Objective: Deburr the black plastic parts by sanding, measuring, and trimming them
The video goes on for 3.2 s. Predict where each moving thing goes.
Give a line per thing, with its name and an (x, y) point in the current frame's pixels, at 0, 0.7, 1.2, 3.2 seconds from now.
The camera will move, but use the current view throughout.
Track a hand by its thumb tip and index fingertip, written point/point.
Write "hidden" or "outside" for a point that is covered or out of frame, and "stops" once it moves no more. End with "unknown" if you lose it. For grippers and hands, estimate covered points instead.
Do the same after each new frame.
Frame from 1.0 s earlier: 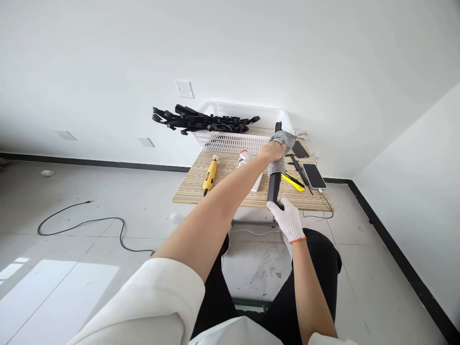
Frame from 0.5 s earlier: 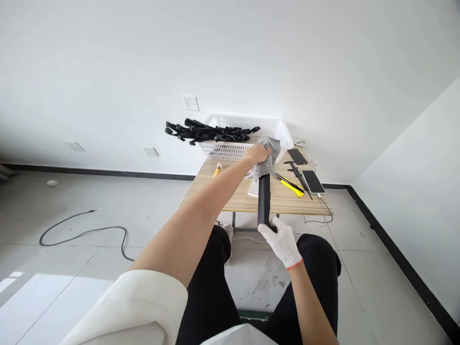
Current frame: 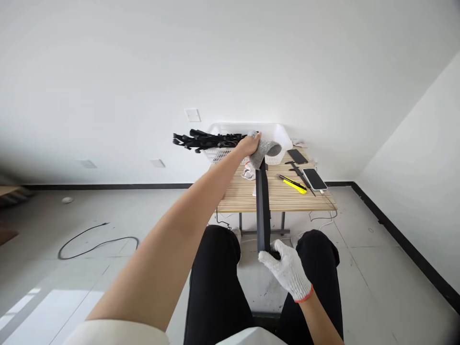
long black plastic part: (263, 199) (267, 198) (269, 206) (272, 149)
gray cloth: (263, 149) (270, 147) (268, 178) (265, 170)
left hand: (260, 134)/(256, 146) (268, 142)/(270, 149) (267, 183)/(261, 188) (257, 191)/(259, 187)
right hand: (260, 254)/(275, 263) (257, 254)/(270, 260) (261, 249)/(274, 256) (263, 181)/(259, 190)

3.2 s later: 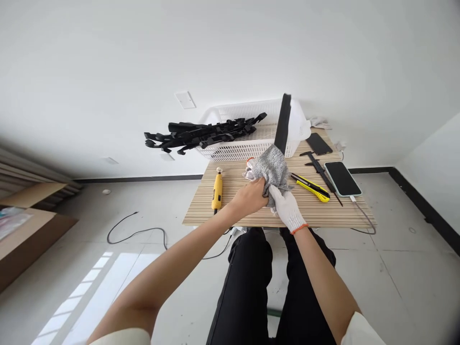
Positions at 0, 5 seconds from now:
long black plastic part: (281, 139) (258, 149)
gray cloth: (272, 170) (254, 203)
right hand: (269, 186)/(265, 195) (255, 191)/(265, 174)

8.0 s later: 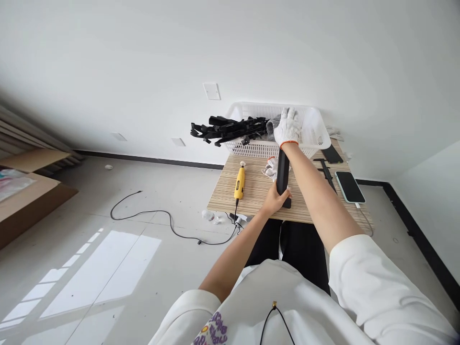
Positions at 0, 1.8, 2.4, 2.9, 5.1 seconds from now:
long black plastic part: (283, 165) (290, 152) (282, 144) (287, 153) hidden
gray cloth: (273, 127) (266, 217) (291, 195) (297, 170) (297, 170)
left hand: (292, 188)/(286, 186) (282, 179)/(287, 187) (280, 175)/(284, 183) (281, 190)/(273, 196) unknown
right hand: (287, 119)/(291, 125) (278, 211)/(282, 197) (298, 189)/(302, 180) (310, 157)/(316, 150) unknown

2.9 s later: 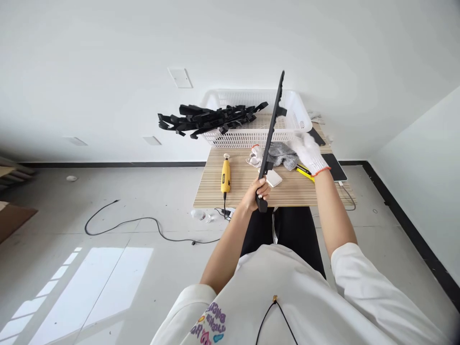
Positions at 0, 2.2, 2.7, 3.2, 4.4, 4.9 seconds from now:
long black plastic part: (270, 139) hidden hidden (271, 159) stops
black caliper: (310, 160) (310, 160) (310, 160) (310, 160) (308, 172) (314, 173)

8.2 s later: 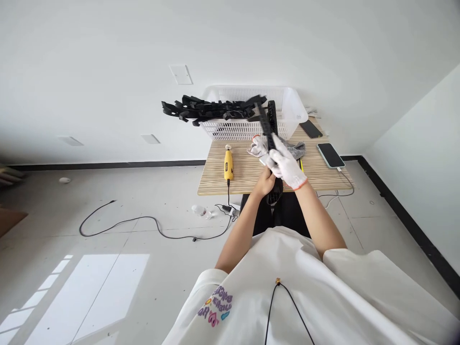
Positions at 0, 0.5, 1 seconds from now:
black caliper: (266, 127) (278, 132) (278, 126)
right hand: (268, 152)/(266, 140) (280, 151)/(278, 150) (276, 139)/(279, 143)

